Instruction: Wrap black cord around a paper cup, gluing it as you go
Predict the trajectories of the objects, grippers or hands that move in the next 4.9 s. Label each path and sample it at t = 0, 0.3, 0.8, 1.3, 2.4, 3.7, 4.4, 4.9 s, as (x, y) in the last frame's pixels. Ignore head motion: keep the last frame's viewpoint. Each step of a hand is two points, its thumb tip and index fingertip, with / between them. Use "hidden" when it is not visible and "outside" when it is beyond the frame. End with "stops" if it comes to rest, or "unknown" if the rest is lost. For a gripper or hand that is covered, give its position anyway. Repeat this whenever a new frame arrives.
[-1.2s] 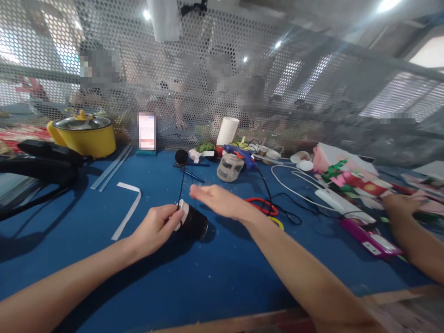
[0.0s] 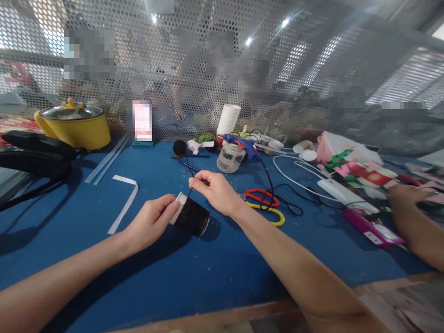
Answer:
paper cup wrapped in black cord: (191, 216) (194, 214) (196, 215) (194, 214) (193, 218) (184, 212) (177, 211) (176, 212)
blue hot glue gun: (243, 144) (243, 144) (243, 144) (243, 144) (243, 144) (238, 186) (218, 216) (213, 219)
black cord: (192, 182) (192, 182) (190, 181) (188, 181) (174, 177) stops
left hand: (178, 202)/(169, 218) (178, 204)/(173, 219) (177, 209)/(172, 224) (176, 207)/(172, 222) (188, 236)/(192, 227) (177, 199)/(175, 215) stops
right hand: (189, 180)/(191, 187) (188, 182)/(190, 190) (186, 186)/(191, 194) (185, 186)/(189, 195) (209, 198)/(208, 196) (227, 202)/(230, 212) (211, 228)/(222, 232) (210, 229)/(220, 236)

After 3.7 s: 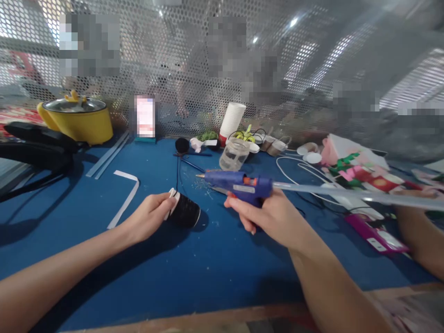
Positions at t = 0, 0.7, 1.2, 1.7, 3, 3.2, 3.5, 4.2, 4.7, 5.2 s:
blue hot glue gun: (241, 186) (220, 215) (215, 218) (213, 223) (218, 216) (217, 216) (216, 218) (219, 214) (222, 210) (223, 204)
right hand: (229, 201)/(231, 212) (211, 227)/(223, 232) (210, 228)/(220, 235) (209, 231)/(216, 236) (212, 226)/(222, 231) (212, 227)/(222, 234) (212, 227)/(223, 235) (212, 226)/(224, 232) (213, 224)/(236, 245) (214, 219)/(237, 241)

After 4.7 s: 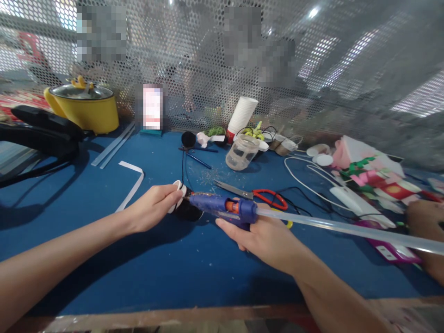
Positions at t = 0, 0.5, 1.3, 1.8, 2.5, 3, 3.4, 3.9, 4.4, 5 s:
blue hot glue gun: (229, 206) (230, 200) (217, 222) (230, 200) (228, 200) (231, 196) (237, 182) (261, 139) (256, 139) (260, 139)
right hand: (218, 219)/(241, 242) (220, 214)/(242, 238) (214, 230)/(226, 240) (219, 215)/(243, 242) (218, 214)/(241, 240) (220, 212)/(230, 226) (228, 200)/(230, 204) (254, 142)/(253, 148) (257, 128)/(256, 143) (179, 172)/(179, 187)

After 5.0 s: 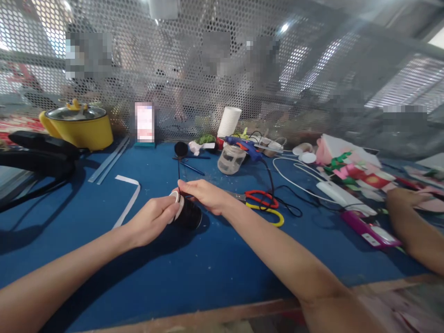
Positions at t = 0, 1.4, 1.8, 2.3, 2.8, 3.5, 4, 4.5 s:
paper cup wrapped in black cord: (187, 213) (194, 222) (196, 222) (196, 223) (181, 206) (183, 206) (186, 206) (181, 213)
black cord: (179, 177) (194, 189) (187, 184) (185, 182) (174, 174) stops
left hand: (180, 202)/(172, 218) (184, 206)/(172, 225) (184, 211)/(172, 228) (184, 210)/(176, 230) (173, 186)/(175, 202) (175, 189)/(178, 203) (177, 195)/(178, 211) (183, 196)/(182, 207)
right hand: (175, 183)/(175, 197) (193, 180)/(195, 188) (187, 187)/(190, 195) (183, 194)/(190, 202) (182, 206)/(181, 195) (200, 193)/(203, 197) (195, 198)/(192, 184) (180, 236)/(180, 203)

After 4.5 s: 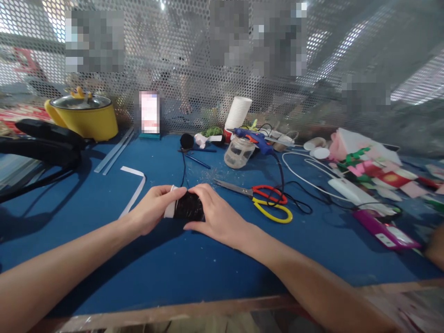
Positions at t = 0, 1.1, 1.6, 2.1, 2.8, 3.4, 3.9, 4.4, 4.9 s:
paper cup wrapped in black cord: (186, 205) (178, 195) (179, 197) (181, 200) (185, 205) (185, 207) (184, 209) (180, 205) (180, 207)
blue hot glue gun: (253, 139) (253, 139) (253, 139) (253, 139) (253, 139) (254, 136) (257, 126) (232, 179) (215, 206)
left hand: (188, 188)/(187, 199) (172, 179)/(173, 193) (173, 180)/(172, 193) unknown
right hand: (184, 228)/(185, 196) (198, 210)/(197, 185) (206, 185)/(199, 186) (211, 179)/(216, 184) (196, 195)/(198, 195) (262, 126)/(266, 141) (250, 137)/(253, 140) (223, 197)/(222, 204) (213, 218)/(210, 216)

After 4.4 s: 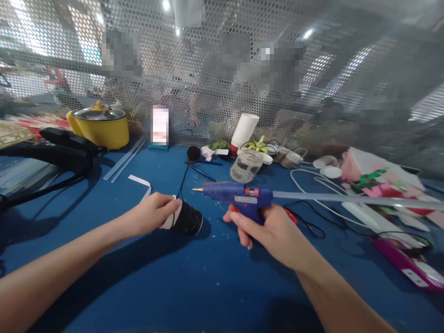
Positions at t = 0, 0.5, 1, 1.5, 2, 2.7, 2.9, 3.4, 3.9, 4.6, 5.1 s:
blue hot glue gun: (241, 196) (222, 223) (220, 228) (216, 235) (219, 230) (222, 226) (221, 229) (219, 239) (217, 240) (226, 222) (227, 222)
right hand: (231, 214)/(230, 221) (220, 236)/(217, 233) (220, 240)/(219, 241) (220, 242)/(221, 249) (220, 241)/(221, 246) (222, 239)/(221, 241) (221, 239)/(223, 242) (224, 248)/(220, 249) (225, 251)/(220, 251) (225, 233)/(225, 237) (226, 235)/(223, 236)

